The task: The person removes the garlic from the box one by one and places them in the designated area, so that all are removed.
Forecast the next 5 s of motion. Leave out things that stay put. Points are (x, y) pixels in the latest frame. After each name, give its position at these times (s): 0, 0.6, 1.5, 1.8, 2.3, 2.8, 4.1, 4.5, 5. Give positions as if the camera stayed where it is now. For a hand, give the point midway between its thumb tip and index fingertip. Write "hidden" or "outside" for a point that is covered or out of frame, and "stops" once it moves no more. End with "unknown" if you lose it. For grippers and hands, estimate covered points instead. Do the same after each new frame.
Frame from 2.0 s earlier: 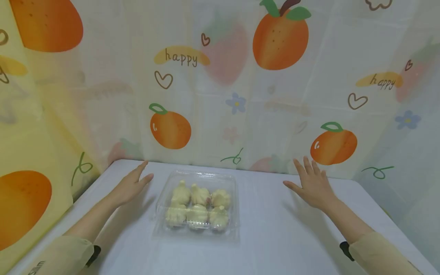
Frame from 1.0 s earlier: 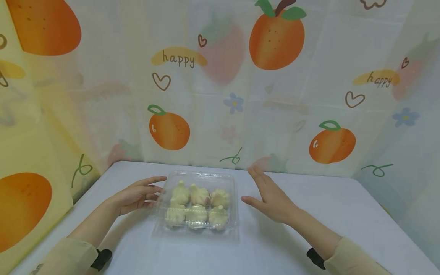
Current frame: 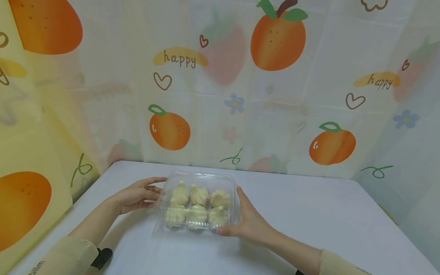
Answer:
right hand: (223, 204) (223, 209) (222, 210) (223, 210) (223, 211) (223, 211) (223, 213) (222, 213) (222, 218)

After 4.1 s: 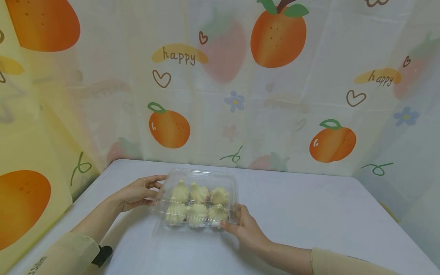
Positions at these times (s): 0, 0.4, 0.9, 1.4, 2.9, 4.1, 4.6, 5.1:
right hand: (223, 211) (223, 211) (222, 216) (223, 216) (228, 219) (227, 218) (227, 216) (233, 205)

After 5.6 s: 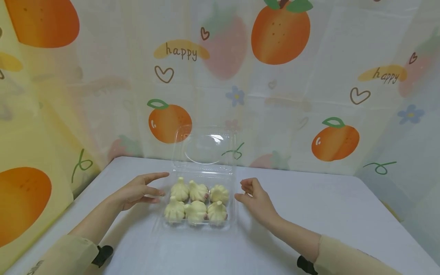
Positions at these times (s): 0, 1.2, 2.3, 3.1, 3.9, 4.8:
white garlic bulb: (217, 212) (217, 212) (217, 214) (217, 213) (218, 208) (231, 192)
right hand: (234, 188) (215, 198) (212, 208) (212, 208) (214, 201) (230, 184)

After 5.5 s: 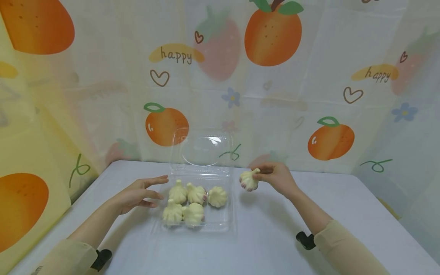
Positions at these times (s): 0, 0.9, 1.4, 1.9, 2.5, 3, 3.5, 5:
white garlic bulb: (249, 180) (269, 177) (274, 180) (275, 182) stops
right hand: (247, 173) (268, 170) (272, 171) (273, 173) (275, 176) (274, 177) (274, 176) (257, 162)

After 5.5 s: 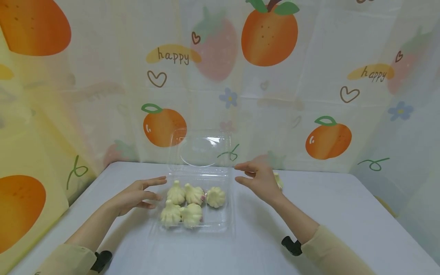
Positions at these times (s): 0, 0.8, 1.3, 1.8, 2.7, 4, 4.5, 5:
right hand: (231, 173) (209, 189) (199, 194) (186, 199) (180, 209) (181, 212) (182, 208) (183, 204)

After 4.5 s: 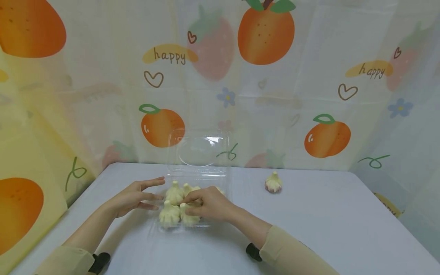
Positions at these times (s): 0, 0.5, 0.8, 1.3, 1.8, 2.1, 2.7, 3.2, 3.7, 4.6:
white garlic bulb: (190, 215) (190, 211) (191, 206) (193, 195) (208, 180) (220, 173) (246, 164) (265, 160) (283, 159) (294, 172)
right hand: (180, 209) (181, 204) (183, 198) (186, 186) (202, 171) (216, 164) (242, 155) (261, 153) (279, 152) (291, 163)

